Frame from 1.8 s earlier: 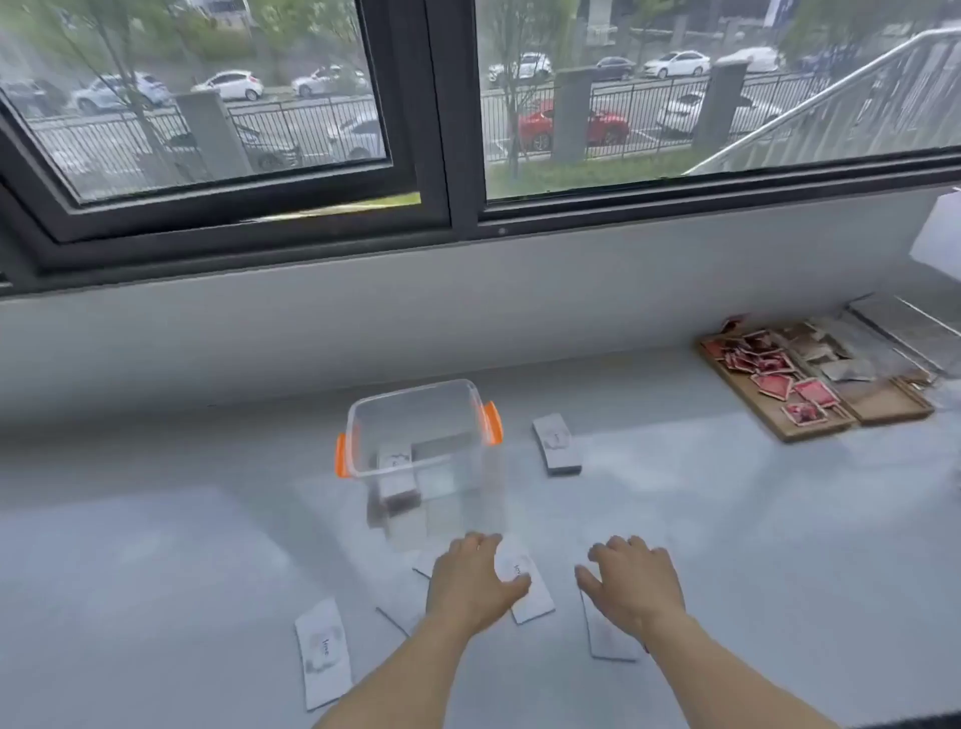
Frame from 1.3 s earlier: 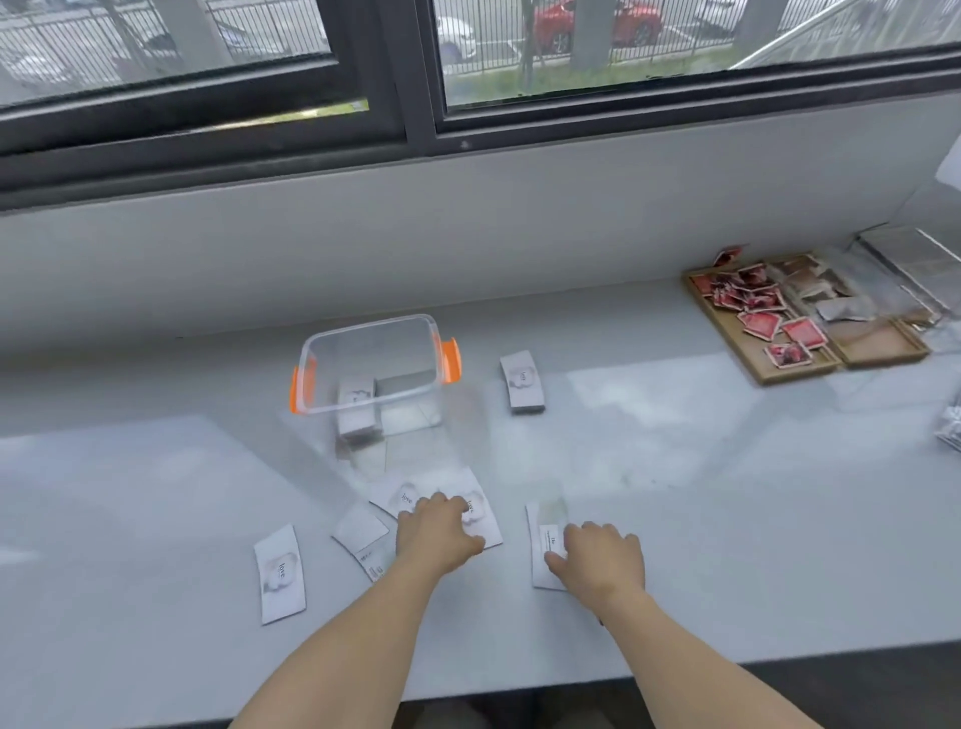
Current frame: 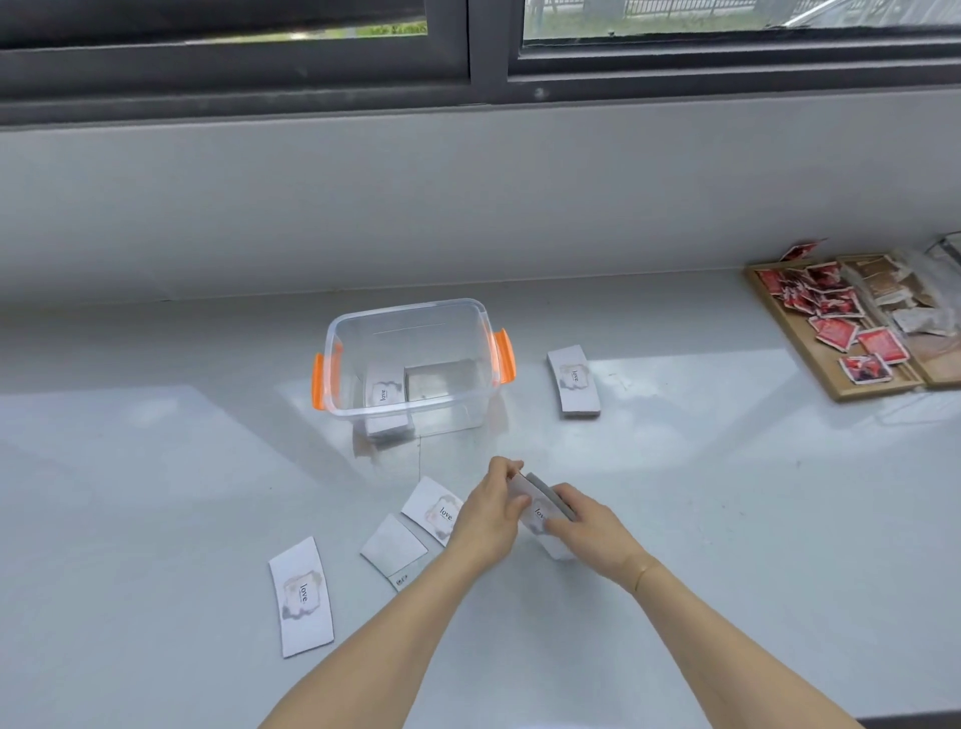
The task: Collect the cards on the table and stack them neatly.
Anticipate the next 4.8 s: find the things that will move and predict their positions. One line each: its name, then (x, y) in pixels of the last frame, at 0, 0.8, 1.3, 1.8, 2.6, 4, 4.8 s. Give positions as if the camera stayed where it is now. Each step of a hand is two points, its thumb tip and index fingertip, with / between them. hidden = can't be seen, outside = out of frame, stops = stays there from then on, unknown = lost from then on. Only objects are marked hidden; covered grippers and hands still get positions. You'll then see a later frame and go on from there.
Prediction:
white printed card: (438, 513) (455, 523) (487, 486) hidden hidden hidden hidden
white and pale green card: (399, 555) (399, 555) (399, 555) (399, 555) (417, 571) hidden hidden
left hand: (520, 494)/(516, 477) (431, 518)/(447, 483) (445, 491)/(475, 469) (513, 529)/(551, 502) (388, 565)/(416, 528) (442, 551)/(472, 502) (288, 599)/(320, 556)
right hand: (552, 520)/(542, 514) (581, 531)/(546, 507) (556, 538)/(545, 484) (552, 527)/(541, 482) (553, 522)/(539, 512) (547, 528)/(541, 514) (543, 522)/(538, 508)

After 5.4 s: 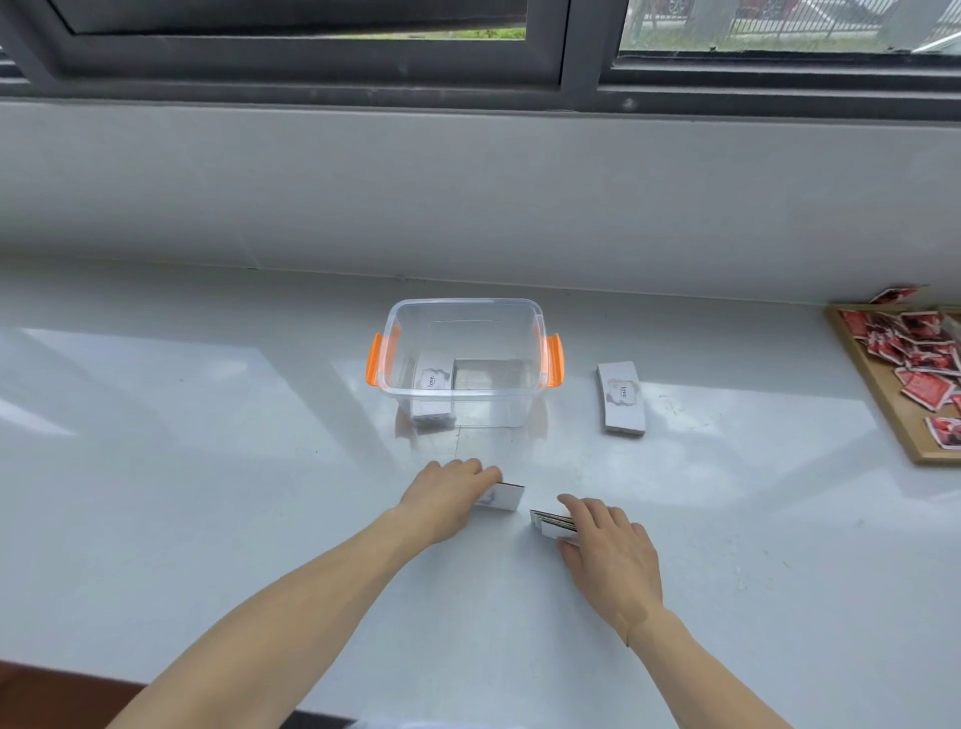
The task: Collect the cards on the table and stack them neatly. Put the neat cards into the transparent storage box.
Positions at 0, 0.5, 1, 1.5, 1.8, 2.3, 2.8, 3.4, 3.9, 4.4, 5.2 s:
white printed cards: (553, 526) (573, 522) (558, 522) (624, 513) (633, 489) (634, 441) (625, 376) (622, 386) (623, 431) (527, 517) (442, 543)
left hand: (446, 489)/(487, 472) (552, 533)/(569, 518) (539, 526)/(543, 508) (620, 521)/(629, 486) (634, 494)/(632, 462) (611, 439)/(607, 423) (621, 381)/(605, 373) (613, 385)/(588, 382) (621, 454)/(631, 446) (507, 546)/(508, 470) (419, 554)/(426, 526)
right hand: (567, 539)/(565, 497) (570, 541)/(581, 483) (572, 535)/(567, 517) (611, 518)/(603, 504) (619, 506)/(619, 495) (636, 437)/(646, 417) (630, 380)/(635, 375) (627, 395)/(655, 390) (618, 452)/(637, 431) (559, 541)/(549, 507) (459, 572)/(449, 539)

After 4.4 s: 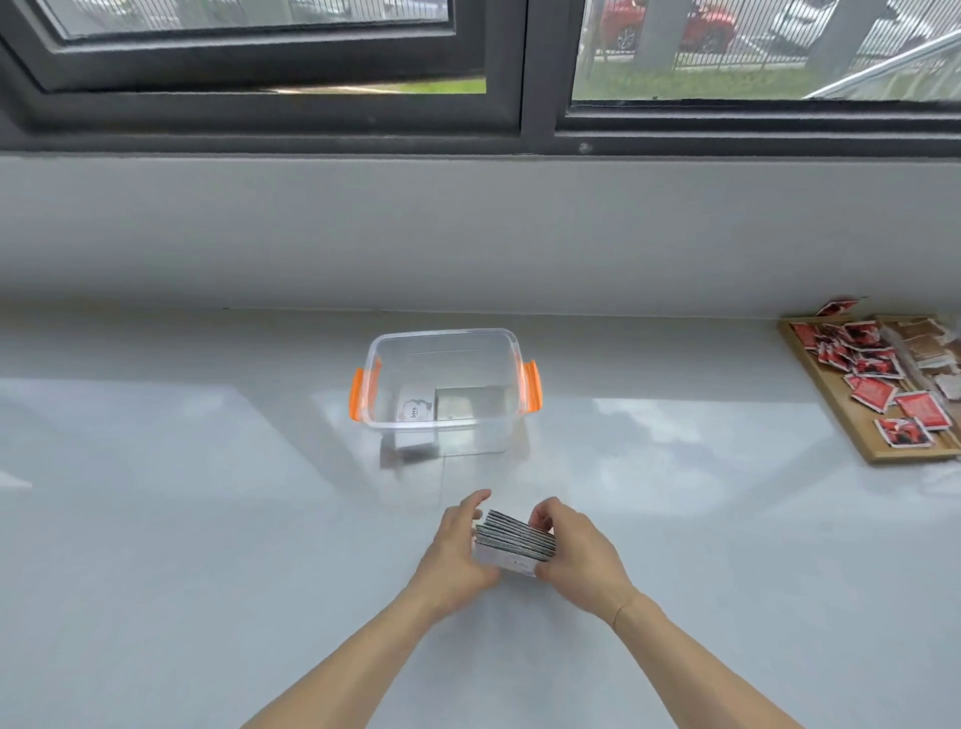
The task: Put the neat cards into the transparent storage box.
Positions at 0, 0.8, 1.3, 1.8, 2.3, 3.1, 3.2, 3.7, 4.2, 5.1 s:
white printed cards: (514, 543) (431, 576) (416, 572) (413, 571) (428, 570) (439, 568) (444, 570) (465, 575) (449, 572) (427, 577)
left hand: (496, 573)/(493, 496) (409, 588)/(415, 559) (386, 591)/(393, 536) (374, 589)/(372, 520) (410, 548)/(412, 514) (437, 595)/(449, 528) (436, 594)/(450, 528) (431, 596)/(448, 550) (427, 599)/(438, 556) (414, 586)/(424, 560)
right hand: (546, 564)/(534, 531) (449, 603)/(438, 570) (424, 595)/(432, 563) (425, 599)/(434, 570) (433, 594)/(445, 567) (450, 597)/(452, 562) (448, 588)/(451, 545) (536, 569)/(559, 543) (476, 560)/(485, 531) (434, 587)/(434, 558)

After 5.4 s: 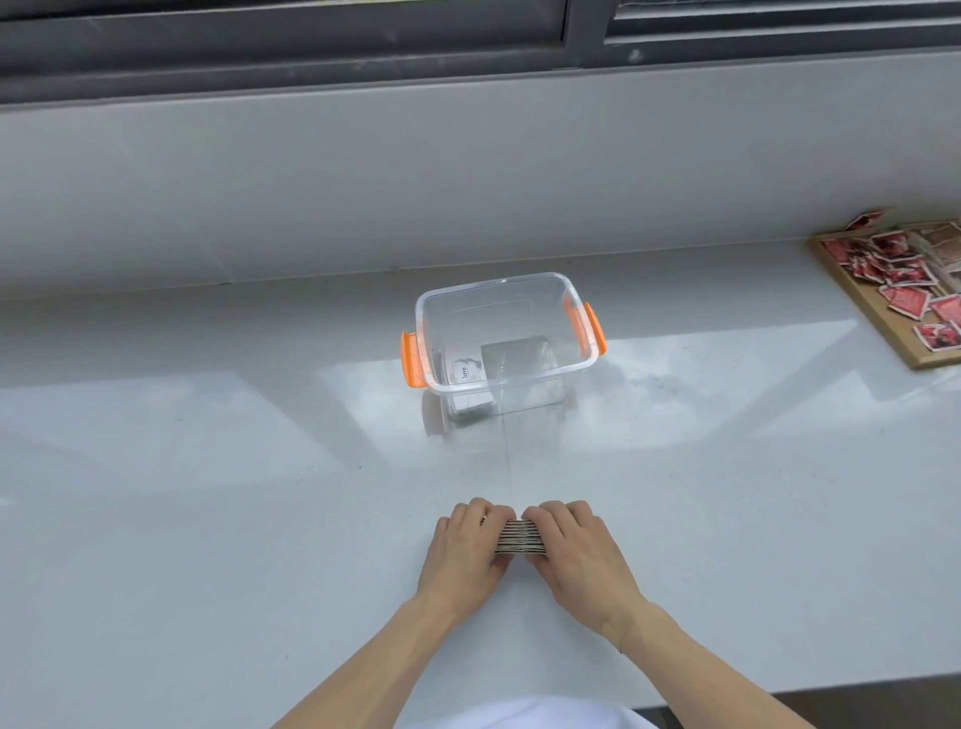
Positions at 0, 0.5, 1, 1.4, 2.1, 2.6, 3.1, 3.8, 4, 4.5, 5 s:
white printed cards: (520, 537) (513, 516) (525, 519) (538, 531) (568, 510) (529, 355) (520, 343) (536, 357) stops
left hand: (506, 545)/(512, 521) (497, 525)/(499, 493) (524, 545)/(510, 466) (545, 582)/(538, 494) (560, 510)/(545, 474) (522, 351)/(505, 339) (516, 332)/(496, 329) (534, 351)/(519, 347) (535, 353)/(531, 348) (545, 363)/(518, 364) (543, 369)/(528, 381)
right hand: (529, 548)/(527, 522) (518, 540)/(519, 510) (512, 542)/(519, 506) (511, 544)/(518, 511) (568, 517)/(560, 492) (613, 295)/(608, 272) (553, 312)/(559, 270) stops

